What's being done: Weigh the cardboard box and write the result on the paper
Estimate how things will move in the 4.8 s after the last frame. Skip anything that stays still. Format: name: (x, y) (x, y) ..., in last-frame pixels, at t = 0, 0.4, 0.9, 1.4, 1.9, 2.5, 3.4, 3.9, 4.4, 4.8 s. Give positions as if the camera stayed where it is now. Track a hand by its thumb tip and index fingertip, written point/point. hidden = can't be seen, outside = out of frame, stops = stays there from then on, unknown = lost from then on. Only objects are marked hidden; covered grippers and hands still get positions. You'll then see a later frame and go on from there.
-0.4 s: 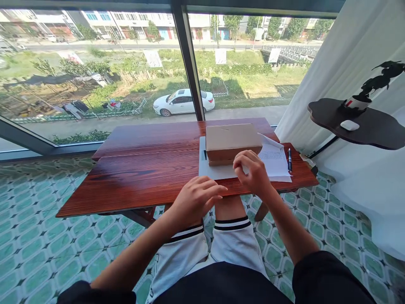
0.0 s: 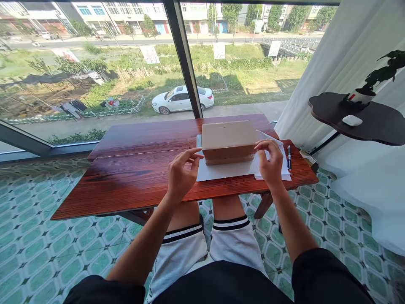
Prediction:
brown cardboard box: (229, 141) (230, 140) (229, 140) (229, 140) (228, 140) (213, 138) (163, 148) (154, 152) (156, 155) (159, 156)
left hand: (200, 158)/(201, 149) (204, 147)/(197, 137) (206, 146)/(201, 138) (205, 147)/(203, 138) (204, 146)/(202, 137) (183, 146)/(183, 136) (123, 162)/(127, 149) (114, 171)/(117, 157) (118, 170)/(120, 159) (123, 169)/(126, 158)
right hand: (261, 148)/(256, 150) (259, 144)/(263, 134) (257, 143)/(253, 142) (255, 142)/(252, 141) (254, 142)/(251, 141) (240, 139)/(237, 138) (187, 150)/(190, 145) (176, 154)/(181, 147) (175, 156)/(181, 152) (178, 158)/(183, 154)

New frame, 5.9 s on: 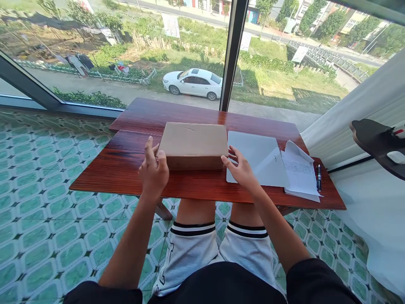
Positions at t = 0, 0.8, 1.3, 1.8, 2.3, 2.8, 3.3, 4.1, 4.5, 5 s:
black pen: (319, 177) (319, 177) (319, 177) (317, 176) (331, 172) (345, 179) (340, 176) stops
left hand: (161, 153)/(150, 137) (272, 191)/(286, 192) (311, 220)/(316, 220) (309, 206)/(319, 199) (315, 201)/(309, 203) (315, 193)/(312, 194) (314, 195)/(314, 191) stops
right hand: (224, 157)/(227, 146) (309, 176)/(301, 169) (339, 185)/(333, 181) (315, 174)/(319, 174) (332, 168)/(324, 164) (342, 168)/(330, 171) (319, 167)/(316, 175) (316, 168)/(319, 176) stops

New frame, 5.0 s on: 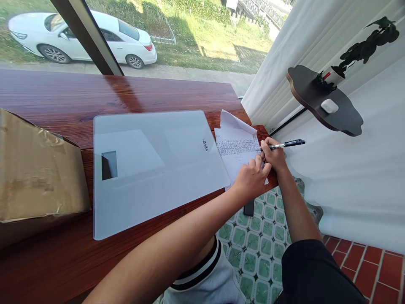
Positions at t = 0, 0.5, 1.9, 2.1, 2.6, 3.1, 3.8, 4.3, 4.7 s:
black pen: (282, 145) (283, 145) (282, 151) (278, 149) (265, 148) (265, 154) (265, 149) (263, 157) (264, 153)
left hand: (262, 176)/(263, 169) (263, 177)/(263, 170) (263, 177)/(262, 171) (264, 177)/(263, 172) (269, 179)/(266, 178) (269, 186)/(271, 185) (187, 230)/(198, 221) outside unknown
right hand: (259, 141)/(265, 150) (261, 141)/(265, 150) (271, 135)/(269, 138) (271, 136)/(271, 133) (268, 142)/(263, 136) (266, 138)/(263, 137) (263, 138)/(263, 134) (259, 141)/(259, 138) (275, 132)/(269, 135)

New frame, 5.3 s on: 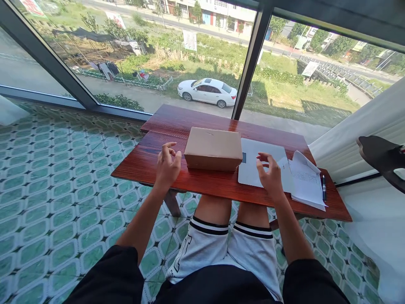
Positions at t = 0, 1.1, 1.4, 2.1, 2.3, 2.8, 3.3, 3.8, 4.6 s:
brown cardboard box: (214, 149) (213, 148) (213, 148) (221, 141) (233, 140) (269, 145) (279, 150) (278, 153) (277, 155)
left hand: (177, 153)/(175, 145) (189, 148)/(188, 140) (189, 147)/(188, 140) unknown
right hand: (260, 159)/(259, 154) (237, 154)/(232, 150) (236, 153)/(231, 149) (243, 155)/(240, 149) (256, 155)/(252, 148) (301, 156)/(286, 157) (309, 160)/(297, 162) (308, 163)/(300, 169) (308, 163)/(297, 166)

